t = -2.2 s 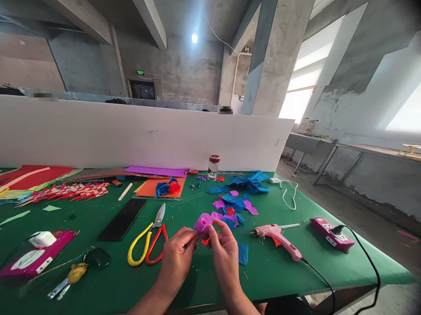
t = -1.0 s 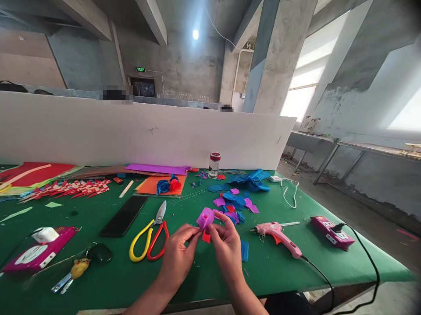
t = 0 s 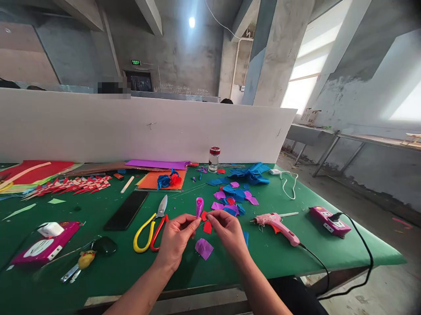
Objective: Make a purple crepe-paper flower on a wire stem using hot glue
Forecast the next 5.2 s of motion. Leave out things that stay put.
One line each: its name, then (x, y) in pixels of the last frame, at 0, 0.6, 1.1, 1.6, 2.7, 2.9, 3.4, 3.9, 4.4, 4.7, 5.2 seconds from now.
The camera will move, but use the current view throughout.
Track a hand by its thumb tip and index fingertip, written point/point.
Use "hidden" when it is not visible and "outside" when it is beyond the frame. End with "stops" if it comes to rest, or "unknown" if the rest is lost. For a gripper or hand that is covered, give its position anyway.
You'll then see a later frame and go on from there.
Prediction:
purple crepe-paper petal: (204, 249) (204, 249) (204, 249) (203, 248) (209, 218) (211, 217) (215, 210) (215, 209) (212, 212) stops
left hand: (203, 219)/(201, 223) (209, 225)/(208, 229) (205, 221)/(203, 224) (196, 215)/(194, 220) (200, 219)/(199, 223) (200, 219)/(199, 223) (205, 223)/(202, 223) (209, 225)/(206, 224) (210, 224)/(207, 224) stops
right hand: (208, 216)/(205, 218) (208, 214)/(205, 215) (208, 216)/(204, 216) (210, 244)/(209, 247) (214, 216)/(214, 220) (214, 217)/(215, 220) (212, 215)/(216, 214) (210, 214)/(215, 218) stops

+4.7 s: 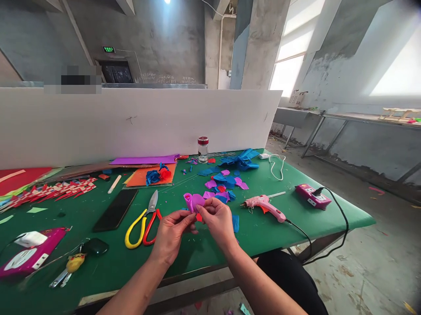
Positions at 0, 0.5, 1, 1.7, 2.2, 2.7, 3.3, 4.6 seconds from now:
purple paper flower on wire stem: (189, 202) (192, 204) (192, 204) (187, 205) (189, 207) (191, 213) (188, 206) (189, 205)
purple crepe-paper petal: (197, 202) (197, 201) (195, 201) (188, 201) (189, 204) (191, 210) (189, 204) (197, 233)
left hand: (198, 215)/(196, 215) (197, 214)/(197, 216) (194, 215)/(195, 216) (187, 215)/(189, 216) (187, 215)/(190, 215) (185, 218)/(190, 220) (189, 216)/(190, 221) (198, 224)/(195, 226)
right hand: (197, 205)/(202, 210) (197, 204)/(200, 211) (195, 212)/(195, 208) (190, 216)/(189, 204) (187, 214)/(190, 202) (186, 220)/(192, 206) (186, 215)/(191, 205) (204, 239)/(198, 217)

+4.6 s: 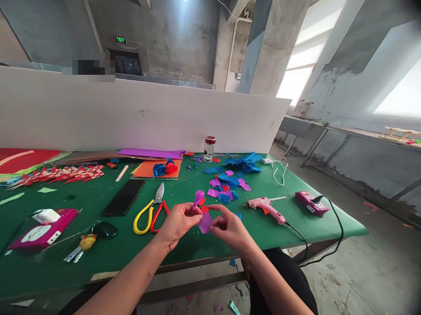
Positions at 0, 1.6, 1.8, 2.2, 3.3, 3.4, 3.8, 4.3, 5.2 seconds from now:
pink hot glue gun: (265, 207) hidden (228, 220) (226, 221) (227, 220) (226, 220) (224, 222) (227, 220) (227, 219)
left hand: (207, 215)/(203, 218) (200, 221)/(199, 223) stops

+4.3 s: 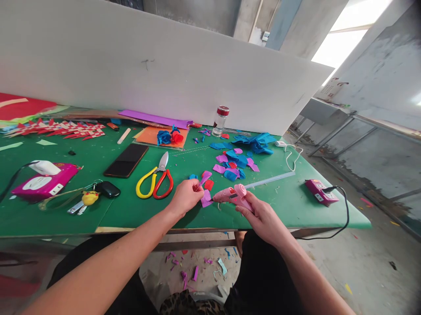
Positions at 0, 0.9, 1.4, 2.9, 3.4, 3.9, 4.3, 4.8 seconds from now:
purple paper flower on wire stem: (205, 177) (205, 177) (205, 176) (204, 158) (209, 165) (203, 163) (207, 163) (210, 165)
purple crepe-paper petal: (207, 199) (207, 197) (207, 198) (218, 168) (220, 162) (222, 161) (219, 163) (216, 163)
pink hot glue gun: (232, 196) (232, 195) (250, 190) (273, 191) stops
left hand: (201, 194)/(202, 196) (202, 194)/(202, 196) (204, 193)/(201, 195) (203, 168)/(204, 171) (210, 175)/(204, 178) (210, 176)/(205, 175) (212, 177)/(205, 177) (214, 178)/(208, 177)
right hand: (239, 206)/(235, 202) (238, 204)/(234, 199) (256, 199)/(252, 201) (221, 170)/(216, 174) (224, 166)/(218, 170) (226, 166)/(220, 169) (222, 167)/(215, 170) (221, 168)/(213, 170)

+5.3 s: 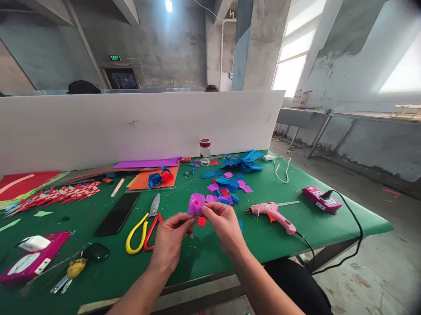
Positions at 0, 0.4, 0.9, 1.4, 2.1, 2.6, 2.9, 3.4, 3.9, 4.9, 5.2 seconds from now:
purple crepe-paper petal: (198, 202) (196, 202) (196, 204) (195, 203) (194, 204) (193, 206) (195, 205) (190, 210) stops
left hand: (198, 219)/(196, 220) (196, 218)/(194, 218) (194, 218)/(193, 220) (194, 216)/(194, 221) (194, 217)/(193, 220) (194, 220)/(193, 221) (195, 219)/(194, 215) (188, 216)/(190, 213) (188, 216)/(190, 209) (189, 217)/(189, 213) (186, 214)/(190, 212)
right hand: (202, 207)/(197, 211) (198, 208)/(194, 213) (197, 209)/(194, 215) (197, 209)/(194, 214) (193, 213)/(195, 203) (188, 218)/(195, 204) (190, 215)/(197, 200) (185, 222)/(191, 206) (186, 222)/(194, 201) (187, 219)/(196, 198) (189, 218)/(195, 199)

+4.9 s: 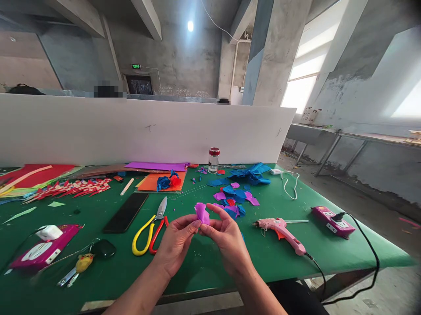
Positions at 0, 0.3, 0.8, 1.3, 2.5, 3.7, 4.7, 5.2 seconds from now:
purple crepe-paper petal: (203, 214) (203, 213) (203, 213) (202, 214) (199, 211) (198, 216) (199, 223) (200, 222)
left hand: (201, 221)/(201, 217) (198, 218)/(201, 217) (201, 221)/(202, 218) (202, 222)/(201, 219) (199, 218)/(197, 212) (203, 223)/(200, 217) (190, 229)/(194, 227) (188, 230)/(198, 227)
right hand: (201, 224)/(207, 204) (203, 222)/(206, 204) (203, 222)/(207, 204) (201, 224)/(207, 205) (203, 222)/(203, 215) (206, 226)/(205, 219) (203, 229)/(208, 221) (207, 225)/(210, 218)

